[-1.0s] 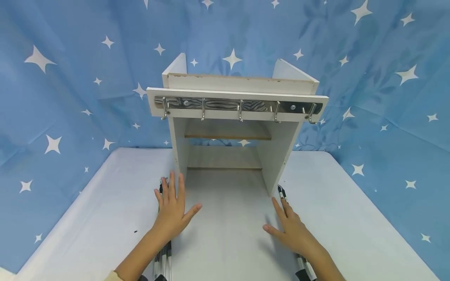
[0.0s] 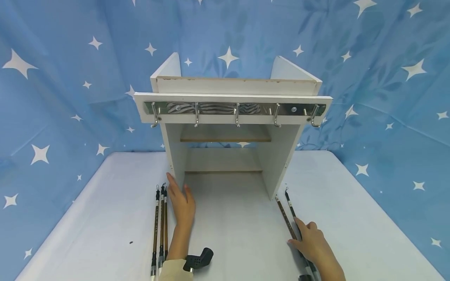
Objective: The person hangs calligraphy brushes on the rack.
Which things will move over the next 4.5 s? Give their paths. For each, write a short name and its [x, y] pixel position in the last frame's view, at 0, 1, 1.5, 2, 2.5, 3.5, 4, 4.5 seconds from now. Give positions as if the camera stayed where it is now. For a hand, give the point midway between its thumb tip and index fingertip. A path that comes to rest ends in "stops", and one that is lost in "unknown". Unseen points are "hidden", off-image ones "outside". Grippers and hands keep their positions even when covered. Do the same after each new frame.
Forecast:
reddish-brown calligraphy brush: [294, 236] [298, 229] [298, 215] [317, 175] [315, 173] [331, 185] stops
right hand: [296, 231] [303, 234] [303, 217] [318, 185] [318, 189] [338, 200] [341, 203] [343, 203]

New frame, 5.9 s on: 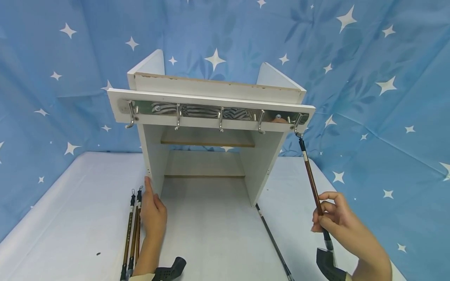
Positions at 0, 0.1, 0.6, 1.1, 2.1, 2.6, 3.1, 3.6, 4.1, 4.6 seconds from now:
reddish-brown calligraphy brush: [315, 193] [314, 193] [310, 193] [300, 188] [284, 176] [281, 175] stops
black calligraphy brush: [274, 243] [274, 243] [274, 243] [274, 243] [274, 243] [274, 243] [274, 242] [280, 233] [286, 215] [290, 202]
right hand: [323, 209] [322, 209] [316, 205] [299, 205] [271, 207] [267, 211] [266, 219] [277, 209] [293, 191] [302, 180]

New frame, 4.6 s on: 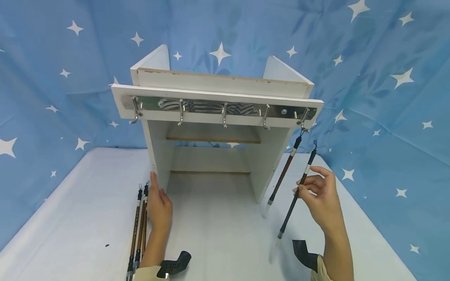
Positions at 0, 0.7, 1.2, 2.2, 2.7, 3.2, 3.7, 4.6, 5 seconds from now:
black calligraphy brush: [295, 200] [278, 186] [269, 189] [265, 189] [265, 190] [266, 190] [270, 186] [273, 187] [273, 188]
right hand: [309, 178] [287, 167] [275, 170] [270, 167] [270, 168] [271, 168] [274, 165] [273, 167] [272, 168]

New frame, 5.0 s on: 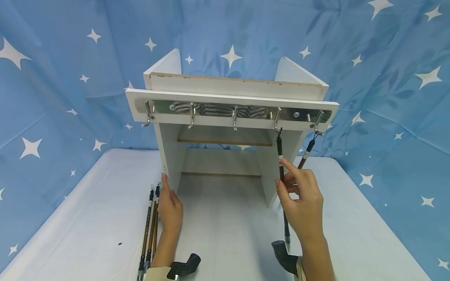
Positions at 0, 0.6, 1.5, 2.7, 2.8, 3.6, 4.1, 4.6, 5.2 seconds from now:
black calligraphy brush: [284, 194] [286, 194] [294, 190] [292, 184] [289, 185] [269, 186] [265, 177] [264, 174] [261, 173]
right hand: [283, 173] [284, 171] [293, 168] [288, 169] [286, 170] [273, 171] [267, 172] [266, 173] [280, 168]

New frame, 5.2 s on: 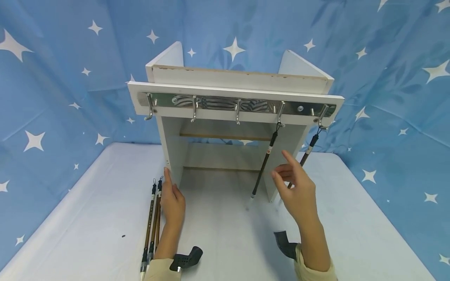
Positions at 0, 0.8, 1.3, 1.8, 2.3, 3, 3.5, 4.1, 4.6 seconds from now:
dark brown calligraphy brush with gold lettering: [149, 226] [149, 226] [149, 226] [149, 226] [149, 226] [150, 229] [152, 222] [124, 154] [122, 175]
left hand: [173, 177] [173, 176] [176, 177] [174, 184] [153, 216] [155, 220] [154, 214] [128, 161] [126, 188]
right hand: [282, 163] [301, 175] [272, 183] [272, 185] [273, 186] [273, 186] [283, 180] [288, 175] [288, 175]

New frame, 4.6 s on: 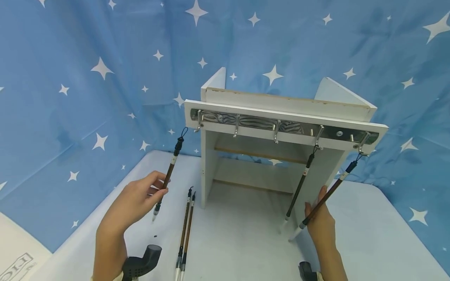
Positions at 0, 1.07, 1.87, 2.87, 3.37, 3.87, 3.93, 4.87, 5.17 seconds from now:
dark brown calligraphy brush with gold lettering: [167, 177] [177, 181] [173, 181] [190, 181] [195, 178] [193, 178] [193, 178] [199, 175] [199, 175]
left hand: [172, 188] [179, 188] [177, 187] [195, 191] [200, 189] [199, 188] [199, 188] [193, 213] [192, 219]

